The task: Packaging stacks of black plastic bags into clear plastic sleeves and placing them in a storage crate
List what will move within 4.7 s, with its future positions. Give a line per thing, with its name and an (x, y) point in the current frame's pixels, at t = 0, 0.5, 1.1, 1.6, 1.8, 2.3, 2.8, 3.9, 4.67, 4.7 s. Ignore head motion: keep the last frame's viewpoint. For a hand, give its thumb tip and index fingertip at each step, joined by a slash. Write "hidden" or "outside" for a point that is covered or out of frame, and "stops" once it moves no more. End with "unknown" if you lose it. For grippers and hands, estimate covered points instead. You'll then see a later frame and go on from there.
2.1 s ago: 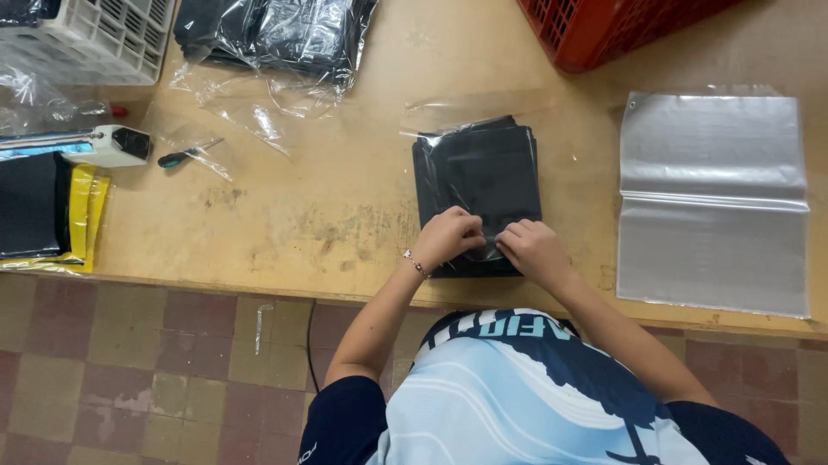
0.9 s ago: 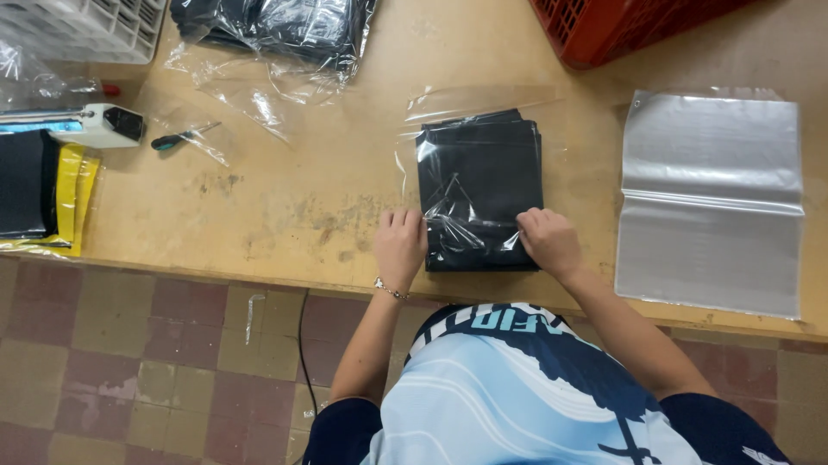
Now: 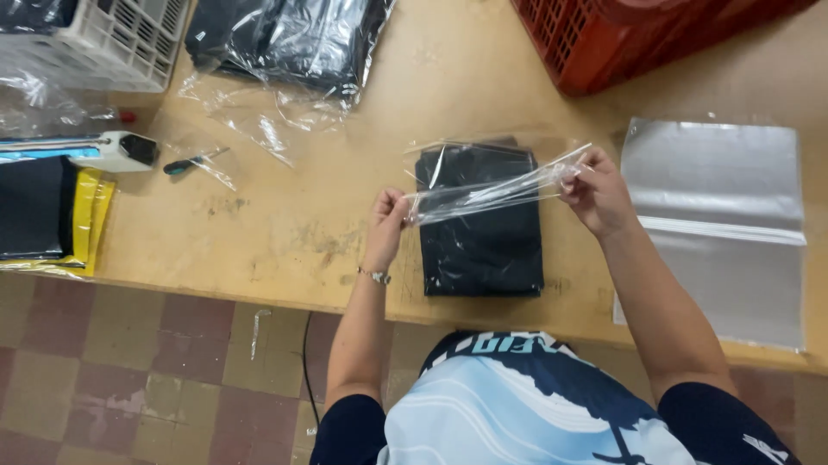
clear plastic sleeve: (492, 178) (487, 8) (468, 78) (482, 110) (483, 111) (488, 104) (488, 106) stops
left hand: (407, 198)/(403, 202) (359, 90)/(365, 87) (419, 172)/(418, 170) (435, 197)/(437, 190) (435, 204)/(433, 188) (421, 172)/(431, 176) (427, 182)/(427, 186) (446, 172)/(428, 194) (458, 191)/(433, 199) (457, 193)/(432, 200)
right hand: (568, 167)/(582, 163) (559, 63)/(596, 76) (523, 156)/(528, 153) (536, 186)/(533, 178) (535, 186)/(536, 185) (545, 171)/(541, 187) (525, 189)/(548, 186) (535, 174)/(543, 192) (520, 180)/(548, 195) (521, 180)/(547, 195)

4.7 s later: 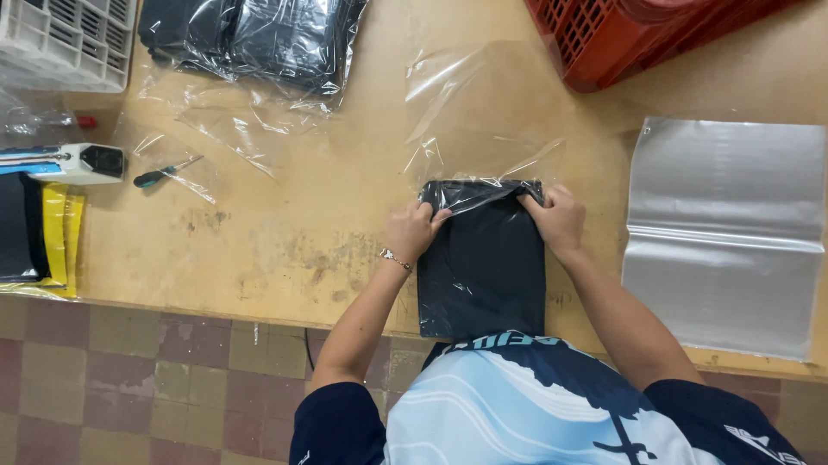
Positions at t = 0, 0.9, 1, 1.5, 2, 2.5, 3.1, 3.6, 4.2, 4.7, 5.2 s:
clear plastic sleeve: (484, 123) (482, 125) (483, 126) (475, 132) (481, 124) (491, 119) (483, 132) (479, 130) (470, 140) (462, 167) (462, 186)
left hand: (451, 213)/(425, 219) (413, 210)/(411, 213) (415, 214)/(412, 213) (424, 213)/(424, 201) (416, 192)/(427, 183) (413, 196)/(425, 191) (413, 216)/(420, 217) (409, 199)/(410, 196) (409, 208)/(400, 214) (403, 250)/(404, 256) (407, 289)/(405, 289)
right hand: (520, 197)/(549, 216) (540, 196)/(544, 187) (539, 191)/(535, 179) (521, 197)/(514, 216) (517, 195)/(521, 212) (521, 197)/(514, 207) (526, 214)/(521, 224) (535, 183)/(530, 182) (515, 196)/(538, 210) (537, 251)/(543, 260) (540, 266)/(545, 266)

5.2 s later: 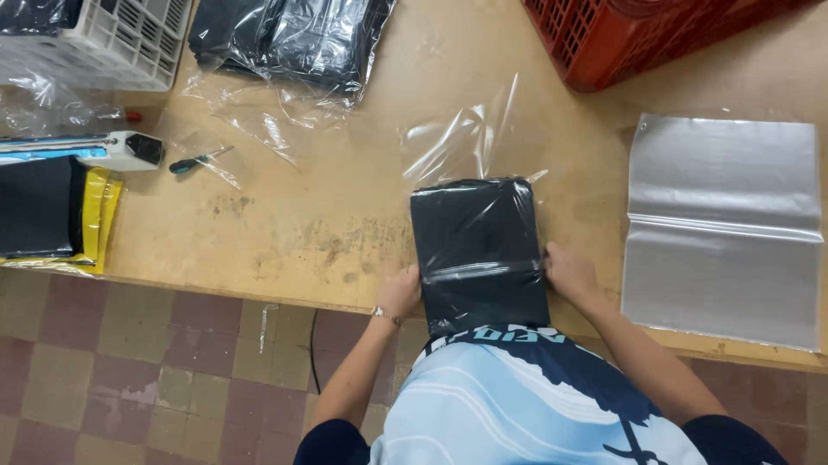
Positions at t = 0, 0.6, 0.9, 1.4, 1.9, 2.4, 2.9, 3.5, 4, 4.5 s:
clear plastic sleeve: (471, 183) (491, 231) (501, 176) (514, 170) (515, 192) (514, 190) (518, 190) (523, 191) (522, 192) (540, 196)
stack of black plastic bags: (479, 254) (497, 239) (499, 182) (500, 150) (508, 171) stops
left hand: (416, 281)/(415, 280) (406, 264)/(402, 277) (366, 98)/(369, 138) (442, 228)/(429, 245) (490, 303)/(482, 309) (494, 298)/(489, 311) (496, 299)/(491, 315) (499, 297)/(494, 315) (496, 300)/(490, 315) (509, 297)/(500, 317)
right hand: (544, 261)/(550, 261) (598, 249)/(604, 249) (644, 76)/(668, 111) (630, 139)/(613, 143) (685, 228)/(685, 229) outside outside outside outside outside

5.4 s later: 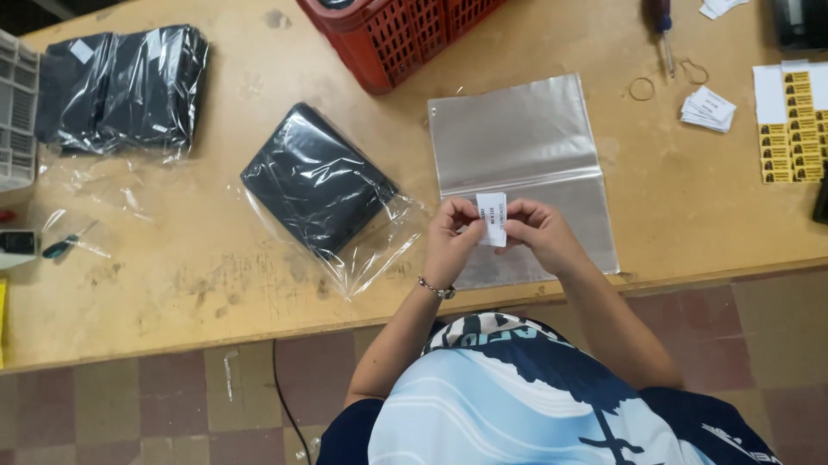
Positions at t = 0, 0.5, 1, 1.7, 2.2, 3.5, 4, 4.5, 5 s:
clear plastic sleeve: (330, 194) (330, 194) (330, 194) (330, 194) (330, 194) (330, 194) (318, 193) (311, 191) (301, 190)
stack of black plastic bags: (318, 180) (318, 180) (318, 180) (318, 180) (318, 180) (318, 180) (318, 180) (305, 178) (298, 178)
white paper label: (492, 218) (484, 231) (488, 231) (484, 226) (483, 226) (421, 269) (400, 251) (333, 251) (286, 190)
left hand: (479, 220)/(471, 215) (478, 229)/(482, 230) (471, 230)/(477, 229) (492, 250)/(474, 228) (487, 250)/(473, 233) (419, 268)/(425, 270) (355, 261)/(352, 252) (350, 272)/(349, 271) (339, 276)/(340, 275)
right hand: (498, 223)/(498, 216) (487, 235)/(484, 220) (491, 236)/(485, 222) (487, 237)/(485, 223) (484, 241)/(483, 223) (448, 241)/(443, 255) (419, 248)/(418, 244) (354, 243)/(351, 243) (305, 193)/(315, 157)

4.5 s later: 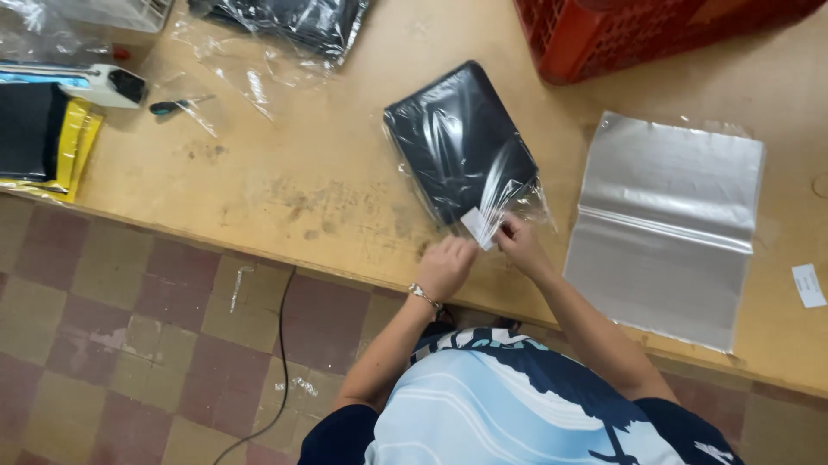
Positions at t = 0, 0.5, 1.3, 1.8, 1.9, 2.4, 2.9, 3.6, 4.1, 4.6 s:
clear plastic sleeve: (466, 158) (458, 153) (466, 156) (446, 98) (443, 73) (412, 8) stops
stack of black plastic bags: (461, 142) (456, 139) (463, 141) (450, 84) (445, 62) outside stops
white paper label: (480, 227) (448, 148) (450, 150) (431, 82) (427, 55) outside stops
left hand: (473, 252)/(473, 250) (471, 253)/(473, 252) (449, 222)/(451, 233) (398, 142)/(399, 135) (384, 122)/(388, 122) (344, 83)/(350, 92) (401, 153)/(403, 157) (615, 107)/(616, 106) outside outside
right hand: (489, 226)/(486, 225) (459, 157)/(486, 125) (510, 164)/(529, 174) (463, 156)/(483, 149) (458, 132)/(480, 124) (443, 73)/(463, 53) (497, 114)/(499, 102) outside outside outside

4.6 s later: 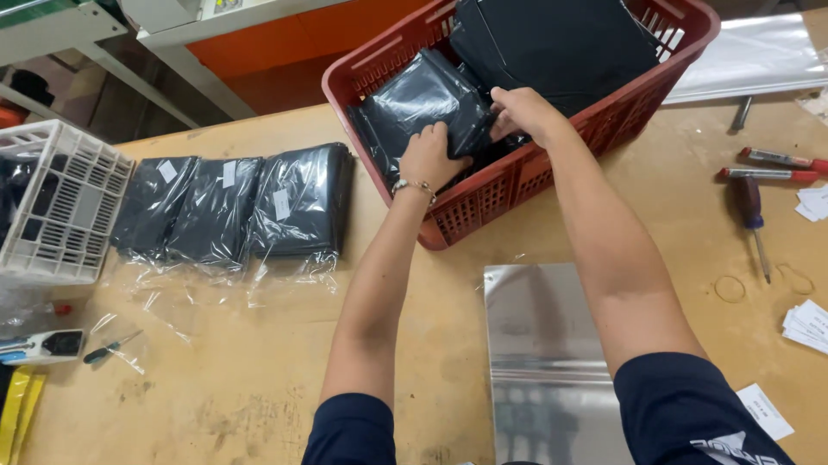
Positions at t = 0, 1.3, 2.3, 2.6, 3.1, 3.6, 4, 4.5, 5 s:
stack of black plastic bags: (427, 110) (423, 105) (327, 111) (319, 381) (362, 368) (363, 367) (364, 368) (345, 367) (343, 370)
left hand: (468, 164)/(444, 140) (479, 152)/(442, 126) (303, 115)/(259, 109) outside (358, 457)/(366, 443) (322, 419)/(309, 408) (321, 405)/(321, 406) (238, 428)/(242, 439) (310, 438)/(299, 402)
right hand: (488, 90)/(485, 109) (485, 118)/(483, 115) (493, 125)/(459, 101) (448, 312)/(354, 297) (420, 318)/(427, 320) (400, 422)/(432, 410) (394, 426)/(426, 430) (315, 424)/(328, 417) (397, 421)/(426, 411)

